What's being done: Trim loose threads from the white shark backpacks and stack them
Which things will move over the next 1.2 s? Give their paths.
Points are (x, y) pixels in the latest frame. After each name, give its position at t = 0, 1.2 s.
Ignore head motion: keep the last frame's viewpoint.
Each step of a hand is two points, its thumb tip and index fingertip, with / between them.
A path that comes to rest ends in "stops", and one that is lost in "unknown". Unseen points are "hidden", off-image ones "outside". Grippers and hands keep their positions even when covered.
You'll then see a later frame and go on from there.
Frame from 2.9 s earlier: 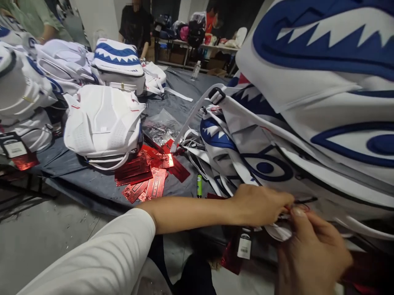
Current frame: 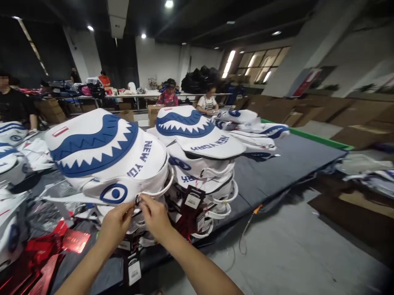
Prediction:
right hand: (144, 204)/(137, 197) (140, 196)/(144, 199)

